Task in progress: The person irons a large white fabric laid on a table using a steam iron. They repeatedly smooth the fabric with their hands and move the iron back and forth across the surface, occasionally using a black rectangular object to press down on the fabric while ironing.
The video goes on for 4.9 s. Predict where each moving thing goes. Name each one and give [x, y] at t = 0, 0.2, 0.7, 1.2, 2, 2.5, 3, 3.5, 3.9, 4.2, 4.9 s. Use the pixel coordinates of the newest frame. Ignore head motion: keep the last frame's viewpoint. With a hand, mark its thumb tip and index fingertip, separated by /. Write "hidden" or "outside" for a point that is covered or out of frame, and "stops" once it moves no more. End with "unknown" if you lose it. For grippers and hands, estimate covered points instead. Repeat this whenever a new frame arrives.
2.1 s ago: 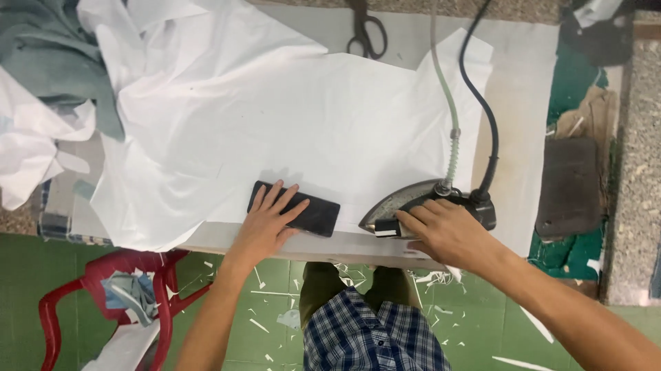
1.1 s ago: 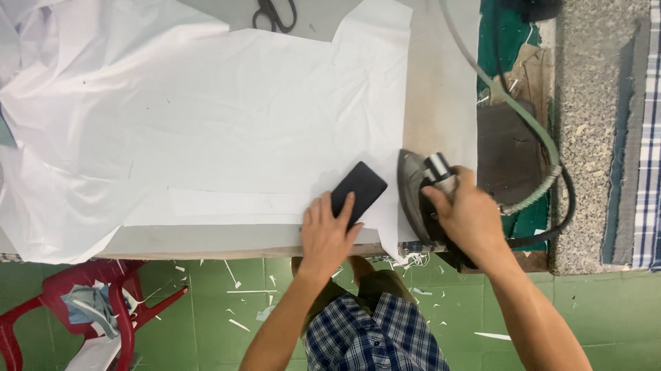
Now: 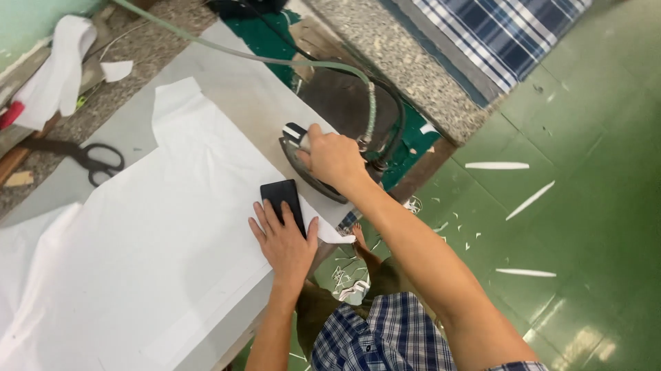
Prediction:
steam iron: [322, 165] [320, 167] [319, 170] [314, 173] [207, 293] [192, 321] [216, 297] [218, 294] [219, 289] [210, 301] [182, 323]
black rectangular block: [283, 210] [283, 210] [286, 233] [297, 222] stops
left hand: [316, 217]/[283, 201] [306, 213]/[281, 192] [303, 249]/[303, 214] [304, 230]/[279, 215] [201, 336]/[171, 331] outside [167, 360]/[136, 355] [161, 363]/[132, 359] [161, 362]/[133, 358] [158, 367]/[135, 358] [161, 363]/[143, 348]
right hand: [301, 156]/[317, 144] [300, 155]/[315, 143] [299, 157]/[320, 141] [295, 167]/[310, 139] [216, 315]/[203, 297] [213, 327]/[183, 324] [221, 309]/[194, 296] [220, 316]/[204, 291] [220, 309]/[219, 283] [208, 322]/[198, 298] [178, 348]/[174, 314]

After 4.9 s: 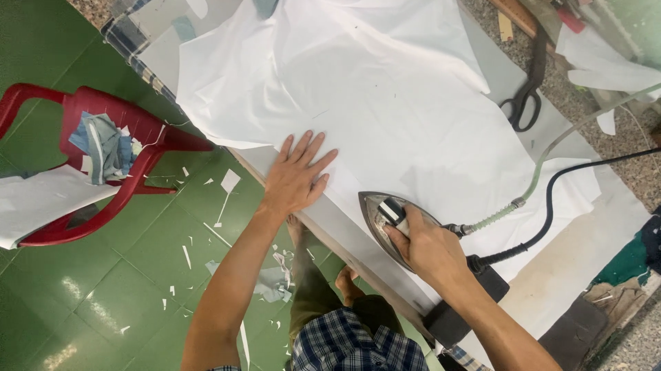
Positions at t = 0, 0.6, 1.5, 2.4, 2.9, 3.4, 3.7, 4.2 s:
steam iron: [407, 230] [391, 209] [349, 168] [353, 180] [336, 163] [332, 166] [332, 165] [337, 171]
black rectangular block: [467, 306] [467, 306] [467, 306] [420, 252] [418, 251] [408, 248] [391, 241] [387, 237]
left hand: [328, 177]/[338, 153] [326, 176]/[336, 148] [298, 196]/[294, 167] [418, 263]/[420, 265] [424, 272]/[443, 248] [415, 265]/[430, 239] [409, 259]/[414, 231] [403, 253]/[410, 225]
right hand: [386, 230]/[405, 212] [370, 211]/[389, 195] [321, 165]/[344, 156] [325, 167]/[351, 165] [306, 153]/[333, 148] [304, 156]/[328, 146] [304, 159]/[322, 138] [303, 163]/[331, 156]

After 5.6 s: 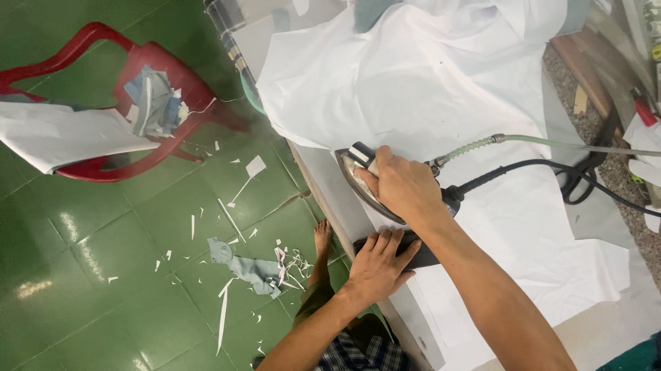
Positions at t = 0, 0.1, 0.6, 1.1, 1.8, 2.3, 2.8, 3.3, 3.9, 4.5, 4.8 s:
steam iron: [390, 185] [389, 184] [375, 162] [469, 188] [410, 242] [430, 277] [437, 290] [436, 293] [434, 286] [439, 291] [473, 351]
black rectangular block: [399, 250] [398, 250] [398, 249] [377, 172] [379, 172] [379, 174] [366, 173] [370, 174] [369, 165] [376, 179] [431, 259]
left hand: [412, 272]/[417, 244] [411, 272]/[418, 243] [412, 271]/[418, 242] [376, 187]/[380, 171] [375, 182]/[382, 168] [376, 181]/[381, 168] [352, 190]/[392, 180] [351, 188]/[392, 174] [351, 183]/[390, 166] [360, 197]/[399, 180] [409, 273]/[452, 262]
right hand: [358, 171]/[385, 170] [359, 172]/[384, 171] [339, 149]/[372, 145] [462, 175]/[495, 167] [403, 238]/[420, 244] [430, 278]/[447, 285] [431, 291]/[455, 286] [430, 292]/[455, 289] [431, 283]/[450, 280] [436, 289]/[458, 291] [492, 366]/outside

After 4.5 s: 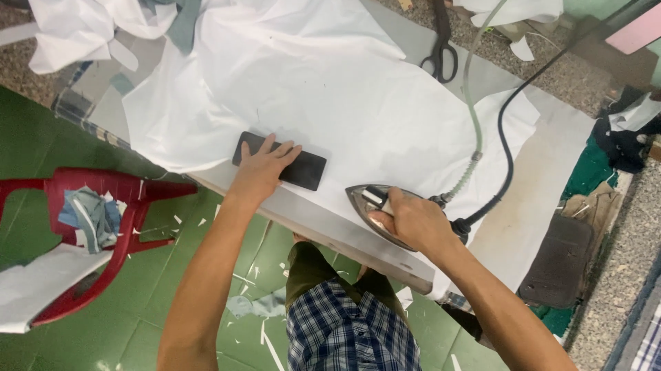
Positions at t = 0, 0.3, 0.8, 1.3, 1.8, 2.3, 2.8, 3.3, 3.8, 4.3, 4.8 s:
steam iron: [400, 216] [458, 246] [557, 263] [558, 260] [563, 265] stops
black rectangular block: [279, 161] [359, 192] [463, 249] [351, 148] [337, 118] [340, 105] [336, 112] [345, 100] [340, 104] stops
small white fabric patch: [522, 48] [522, 48] [522, 48] [522, 48] [522, 48] [520, 49] [527, 82] [388, 215] [381, 271] [339, 239] [337, 234]
left hand: [277, 183]/[299, 150] [354, 218]/[382, 187] [466, 272]/[488, 249] [356, 167]/[366, 139] [341, 136]/[353, 106] [352, 119]/[353, 90] [342, 123]/[350, 97] [337, 122]/[339, 100] [265, 187]/[257, 150] [334, 246]/[345, 249] [311, 194]/[319, 188]
right hand: [371, 215]/[395, 206] [453, 246]/[474, 244] [608, 253]/[612, 264] [538, 287]/[587, 270] [472, 173]/[482, 166] [509, 54]/[527, 57] [525, 93]/[525, 97] [381, 220]/[383, 215] [383, 274]/[375, 280] [336, 254]/[340, 238] [340, 238]/[358, 217]

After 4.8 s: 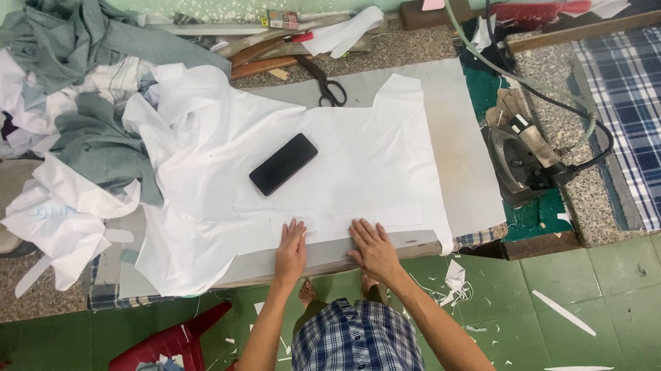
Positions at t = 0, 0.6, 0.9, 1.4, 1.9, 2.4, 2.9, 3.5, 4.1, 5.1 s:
steam iron: [523, 160] [523, 160] [523, 160] [523, 160] [523, 160] [523, 160] [523, 160] [517, 157] [518, 162] [500, 183]
small white fabric patch: [338, 248] [334, 245] [333, 244] [349, 247] [329, 252] [372, 254] [374, 223] [386, 215] [398, 206] hidden
left hand: [304, 235]/[307, 227] [304, 240]/[305, 232] [325, 246]/[330, 245] [315, 247]/[304, 230] [326, 257]/[325, 251] [272, 257]/[265, 245] [366, 227]/[363, 221] [435, 227]/[415, 201] [526, 259]/[515, 231] [443, 232]/[420, 206]
right hand: [346, 251]/[348, 228] [452, 216]/[470, 210] [398, 231]/[398, 219] [353, 249]/[355, 243] [338, 250]/[338, 244] [379, 258]/[379, 250] [386, 235]/[383, 220] [526, 143]/[540, 136] [524, 142]/[535, 141] [511, 177]/[504, 152]

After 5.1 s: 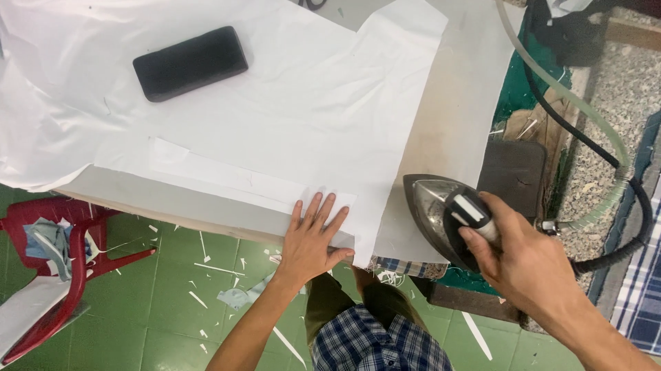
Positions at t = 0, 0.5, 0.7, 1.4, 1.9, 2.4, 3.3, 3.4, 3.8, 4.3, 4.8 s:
steam iron: [465, 222] [423, 223] [415, 223] [412, 221] [413, 221] [445, 238] [402, 223] [403, 222] [402, 223] [423, 232] [393, 212]
left hand: [356, 251]/[347, 207] [355, 252]/[346, 206] [356, 253]/[347, 207] [351, 247]/[339, 205] [350, 246]/[338, 205] [349, 244]/[340, 206] [348, 243]/[340, 204] [347, 243]/[335, 203] [338, 234]/[325, 196] [338, 234]/[326, 197] [319, 248]/[294, 206]
right hand: [468, 237]/[484, 194] [405, 236]/[420, 203] [394, 232]/[407, 204] [390, 229]/[409, 211] [389, 228]/[409, 212] [428, 242]/[451, 228] [377, 229]/[399, 214] [377, 228]/[400, 213] [379, 229]/[400, 212] [403, 230]/[426, 217] [367, 222]/[383, 193]

